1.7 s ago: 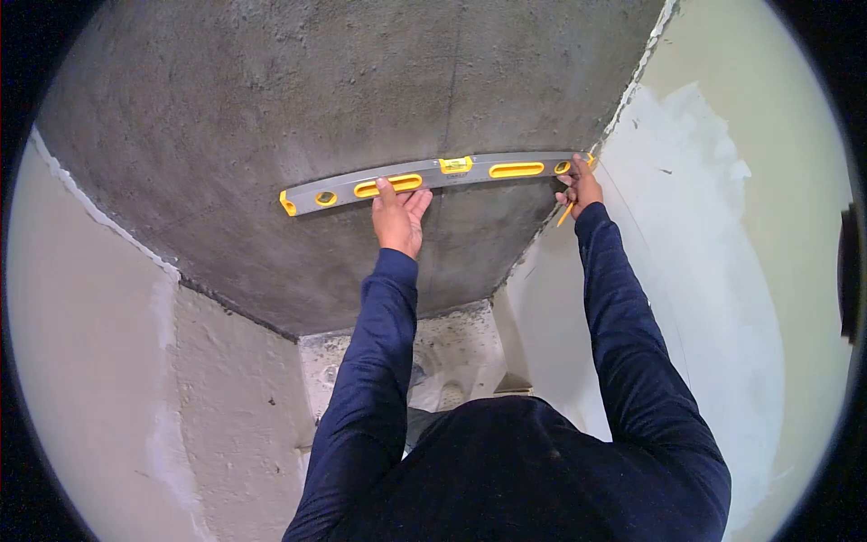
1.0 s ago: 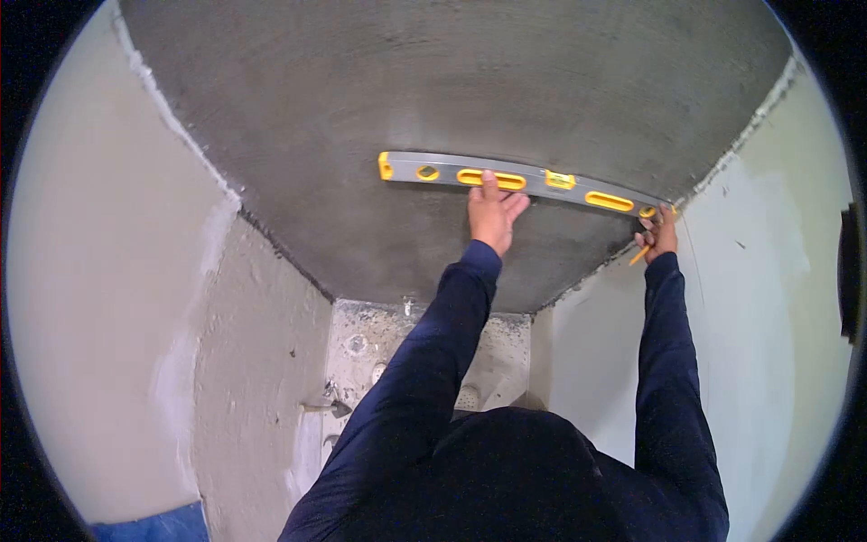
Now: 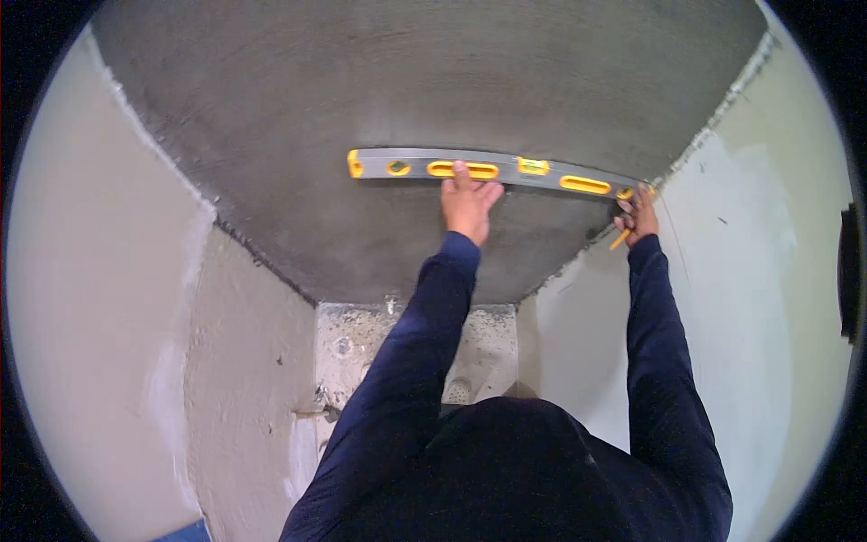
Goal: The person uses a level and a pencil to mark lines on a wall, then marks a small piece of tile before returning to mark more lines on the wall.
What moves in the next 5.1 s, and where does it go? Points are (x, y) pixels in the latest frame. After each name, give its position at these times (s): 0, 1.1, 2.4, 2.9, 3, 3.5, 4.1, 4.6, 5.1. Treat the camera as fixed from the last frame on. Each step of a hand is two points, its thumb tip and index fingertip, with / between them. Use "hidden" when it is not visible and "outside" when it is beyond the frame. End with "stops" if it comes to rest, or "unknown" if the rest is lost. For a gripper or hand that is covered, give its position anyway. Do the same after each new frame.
yellow pencil: (620, 238) (620, 239) (622, 236) (621, 237) (620, 237) (621, 236) (616, 250) (602, 251) (441, 163)
right hand: (640, 186)/(630, 191) (641, 186)/(629, 193) (642, 185)/(630, 192) (642, 186)/(630, 192) (643, 186)/(631, 190) (642, 186)/(631, 191) (637, 200)/(625, 205) (635, 240)/(600, 239) (438, 166)/(440, 157)

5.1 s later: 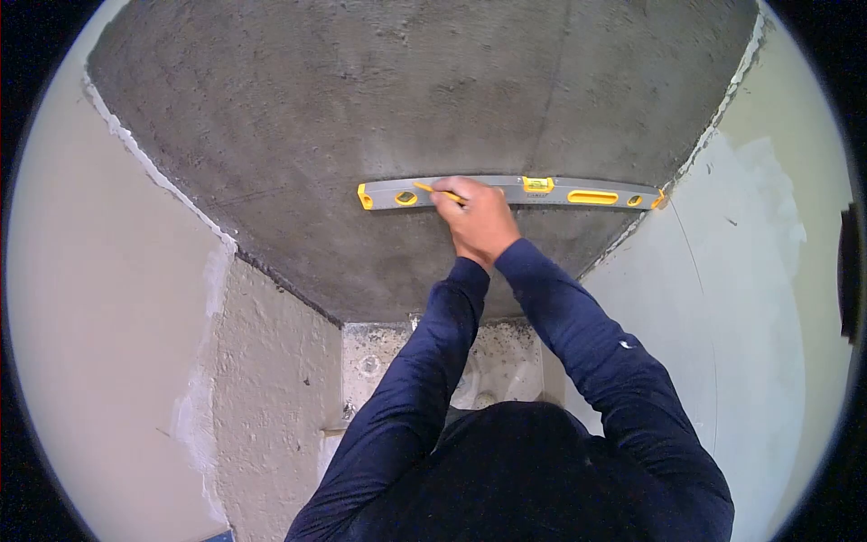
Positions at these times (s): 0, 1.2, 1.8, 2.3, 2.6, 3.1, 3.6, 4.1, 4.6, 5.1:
yellow pencil: (443, 194) (606, 201) (673, 215) (665, 208) (632, 199) (626, 200) (659, 205) (673, 209) (673, 196) hidden
right hand: (440, 198)/(442, 187) (605, 205)/(602, 202) (670, 205)/(666, 207) (659, 204)/(652, 204) (641, 199)/(637, 201) (639, 204)/(634, 204) (657, 207)/(655, 207) (670, 211)/(672, 213) (658, 203)/(666, 202) (652, 209)/(657, 206)

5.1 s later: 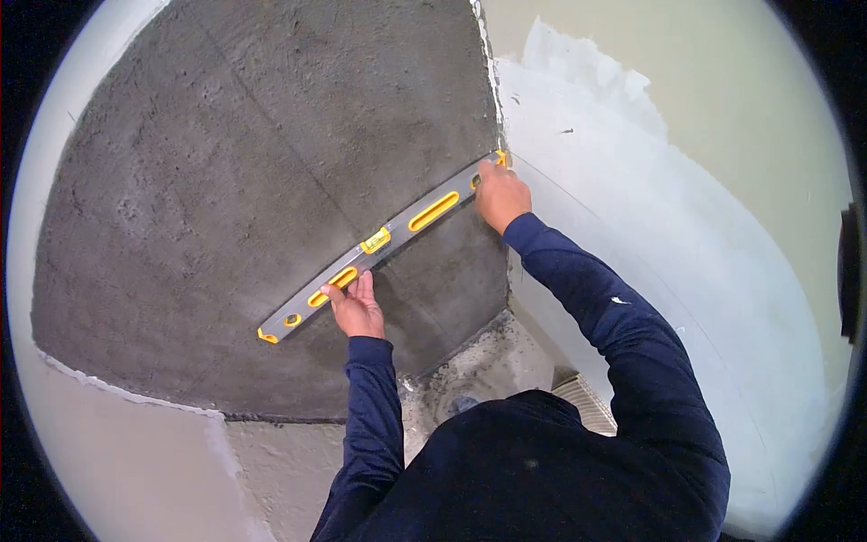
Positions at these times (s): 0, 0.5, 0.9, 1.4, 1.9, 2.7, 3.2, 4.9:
gray and yellow spirit level: (366, 252) (368, 253) (369, 255) (372, 255) (373, 394) (400, 525) (413, 522) (294, 452)
yellow pencil: hidden hidden hidden (449, 237) (479, 387) (501, 516) outside (210, 472)
left hand: (321, 286)/(338, 272) (322, 286)/(338, 272) (321, 285)/(338, 270) (320, 287)/(340, 271) (325, 411)/(344, 398) (370, 516)/(378, 514) (386, 512)/(393, 509) (276, 457)/(284, 455)
right hand: (485, 182)/(488, 175) (490, 173)/(496, 168) (492, 172)/(496, 168) (456, 242)/(457, 241) (572, 379)/(565, 383) (508, 517)/(501, 511) outside (210, 470)/(210, 468)

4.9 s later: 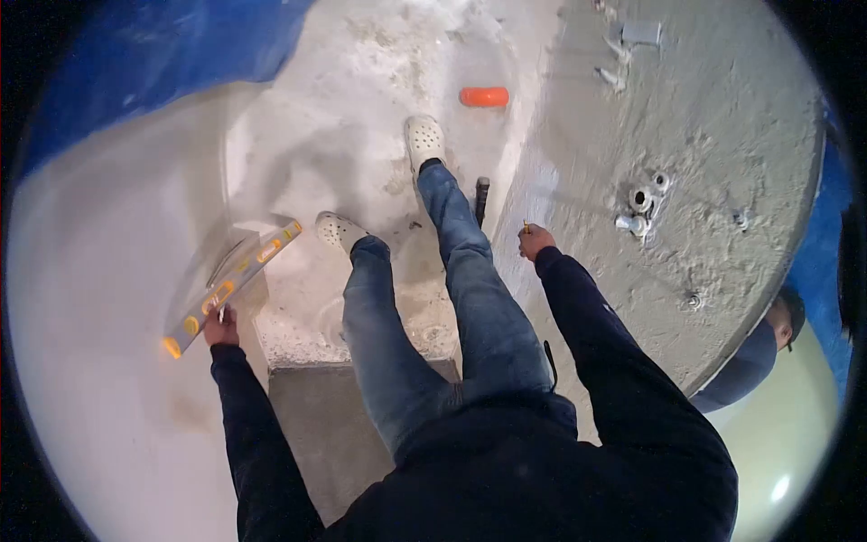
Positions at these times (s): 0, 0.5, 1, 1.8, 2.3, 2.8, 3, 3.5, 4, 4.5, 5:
gray and yellow spirit level: (241, 276) (141, 267) (96, 262) stops
yellow pencil: (526, 228) (406, 273) (377, 186) (385, 181) (130, 241) hidden hidden hidden hidden outside outside
white-handled knife: hidden hidden hidden hidden (119, 236) hidden hidden hidden hidden outside outside
left hand: (216, 304)/(215, 298) (146, 279)/(147, 273) (162, 328)/(155, 310) (168, 332)/(162, 319) (142, 331)/(149, 324) unknown
right hand: (521, 233)/(521, 236) (398, 269)/(404, 275) (363, 179)/(372, 192) (375, 178)/(387, 188) (118, 254)/(131, 257) unknown

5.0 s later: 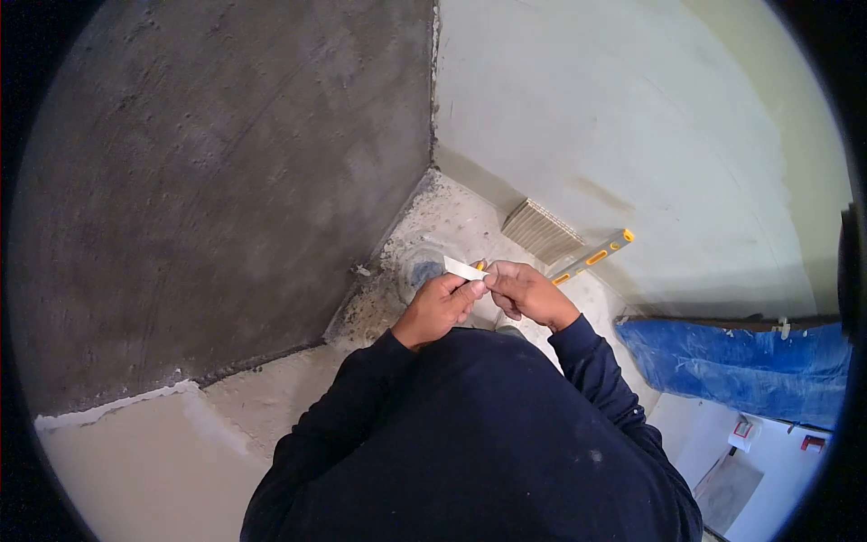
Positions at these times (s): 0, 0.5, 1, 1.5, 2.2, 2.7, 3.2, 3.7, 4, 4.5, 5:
yellow pencil: (478, 267) (477, 275) (474, 278) (472, 294) (500, 281) (476, 292) (495, 281) (483, 293) (501, 282) (493, 279) (464, 293)
white-handled knife: (475, 274) (473, 282) (469, 282) (479, 284) (492, 286) (588, 240) (487, 288) (581, 245) (494, 290) (486, 284) (633, 233)
left hand: (479, 284)/(489, 279) (480, 293)/(484, 303) (476, 292)/(482, 292) (482, 294)/(479, 310) (504, 298)/(501, 284) (485, 302)/(482, 293) (501, 299)/(500, 286) (493, 303)/(488, 293) (507, 300)/(500, 285) (503, 293)/(497, 302) (472, 298)/(468, 295)
right hand: (491, 277)/(487, 292) (489, 284)/(486, 298) (488, 283)/(486, 296) (566, 252)/(559, 256) (507, 290)/(500, 300) (596, 234)/(587, 245) (504, 288)/(496, 299) (585, 244)/(580, 254) (512, 289)/(507, 303) (507, 286)/(503, 296) (631, 244)/(624, 254)

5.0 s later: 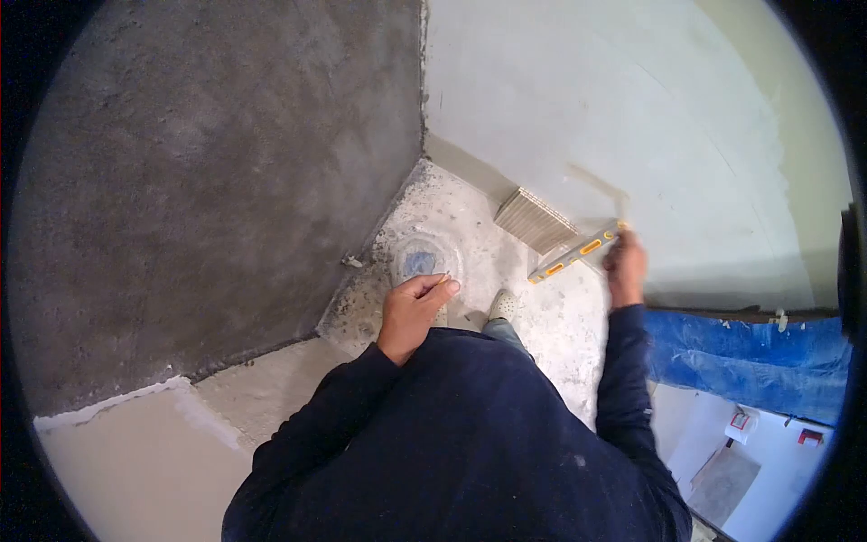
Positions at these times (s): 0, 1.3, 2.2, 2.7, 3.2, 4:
yellow pencil: (444, 278) (485, 268) (464, 274) (487, 264) (489, 265) (491, 269)
white-handled knife: (623, 217) (479, 272) stops
left hand: (453, 283)/(449, 280) (490, 287)/(487, 272) (480, 277)/(477, 268) (492, 285)/(491, 271) (495, 281)/(495, 270) (492, 288)/(490, 270)
right hand: (621, 228)/(614, 239) (496, 272)/(485, 276) (560, 238)/(560, 248) (497, 269)/(492, 281) (498, 270)/(495, 280) (498, 272)/(484, 279)

